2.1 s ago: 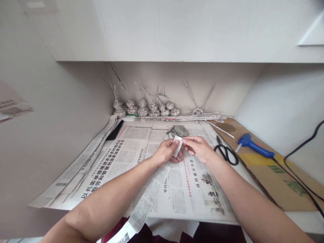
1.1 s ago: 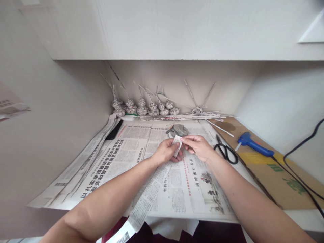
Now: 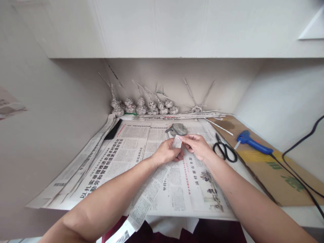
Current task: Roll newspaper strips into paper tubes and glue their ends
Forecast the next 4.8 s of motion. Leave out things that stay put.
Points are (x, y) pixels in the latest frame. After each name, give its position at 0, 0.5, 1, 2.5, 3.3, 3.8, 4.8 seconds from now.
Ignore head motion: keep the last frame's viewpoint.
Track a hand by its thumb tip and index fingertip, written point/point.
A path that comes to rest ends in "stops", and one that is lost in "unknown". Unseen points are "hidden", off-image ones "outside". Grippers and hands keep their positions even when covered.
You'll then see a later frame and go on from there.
newspaper strip rolled into a tube: (151, 190) (150, 190) (150, 190) (156, 188) (158, 187) (159, 187) (158, 189)
left hand: (183, 150)/(182, 146) (186, 145)/(183, 143) (184, 144)/(183, 146) (188, 148)/(188, 151) (188, 147)/(189, 154) (185, 145)/(188, 150) (186, 147)/(188, 154)
right hand: (180, 138)/(182, 141) (179, 137)/(185, 142) (178, 138)/(177, 140) (179, 139)/(180, 143) (180, 139)/(181, 144) (180, 134)/(179, 129) (181, 136)/(176, 138)

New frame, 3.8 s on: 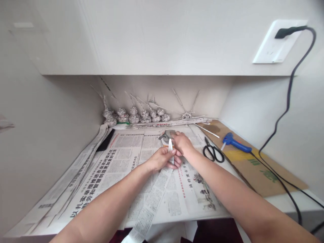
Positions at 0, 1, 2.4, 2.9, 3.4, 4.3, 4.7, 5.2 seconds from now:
left hand: (177, 150)/(180, 155) (178, 152)/(181, 159) (180, 152)/(182, 161) (181, 155)/(183, 160) (179, 154)/(183, 161) (181, 156)/(184, 164) (181, 157)/(184, 165) (180, 155)/(183, 163)
right hand: (172, 140)/(171, 135) (173, 142)/(169, 144) (173, 143)/(172, 148) (173, 145)/(170, 148) (174, 144)/(170, 148) (173, 145)/(173, 147) (173, 144)/(173, 147) (173, 145)/(170, 148)

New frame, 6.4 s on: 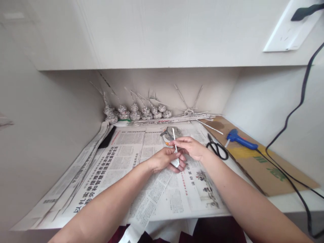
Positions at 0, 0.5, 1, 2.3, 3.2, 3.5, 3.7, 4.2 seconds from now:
newspaper strip rolled into a tube: (157, 188) (158, 186) (158, 186) (160, 181) (162, 179) (163, 178) (165, 177) (166, 175)

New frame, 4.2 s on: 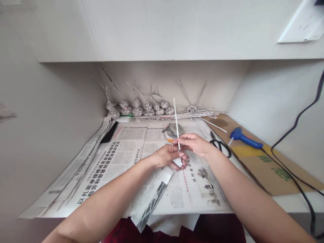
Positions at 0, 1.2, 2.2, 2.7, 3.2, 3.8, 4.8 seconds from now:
newspaper strip rolled into a tube: (168, 171) (174, 167) (174, 165) (175, 162) (176, 161) stops
right hand: (177, 139)/(176, 142) (176, 141)/(178, 144) (181, 130)/(177, 130) (171, 131)/(173, 132) (179, 129)/(177, 124) (177, 135)/(174, 138) (176, 135)/(173, 139)

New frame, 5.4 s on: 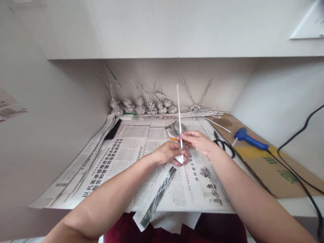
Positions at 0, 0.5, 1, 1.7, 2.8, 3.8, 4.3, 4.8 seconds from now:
newspaper strip rolled into a tube: (181, 155) (182, 154) (183, 150) (182, 145) (183, 135) (185, 127) (185, 121) (187, 116)

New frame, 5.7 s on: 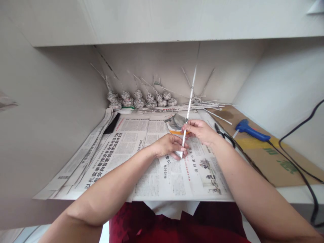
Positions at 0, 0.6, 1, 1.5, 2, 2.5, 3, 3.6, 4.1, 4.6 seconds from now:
newspaper strip rolled into a tube: (190, 103) (192, 102) (196, 100) (207, 92) (237, 103) (230, 117) (213, 126) (197, 136) (191, 164) (193, 176)
left hand: (189, 150)/(189, 148) (189, 151)/(189, 148) (187, 150)/(188, 147) (183, 144)/(183, 141) (168, 130)/(166, 128) (154, 122)/(153, 119) (141, 110)/(141, 111) (133, 110)/(134, 111) (135, 109)/(136, 109) (137, 107)/(138, 108)
right hand: (184, 126)/(183, 130) (184, 126)/(184, 130) (186, 125)/(186, 128) (185, 122)/(186, 125) (186, 119)/(186, 121) (187, 119)/(183, 119) (185, 120)/(179, 119) (182, 153)/(175, 144) (197, 166)/(192, 174) (198, 180)/(196, 191)

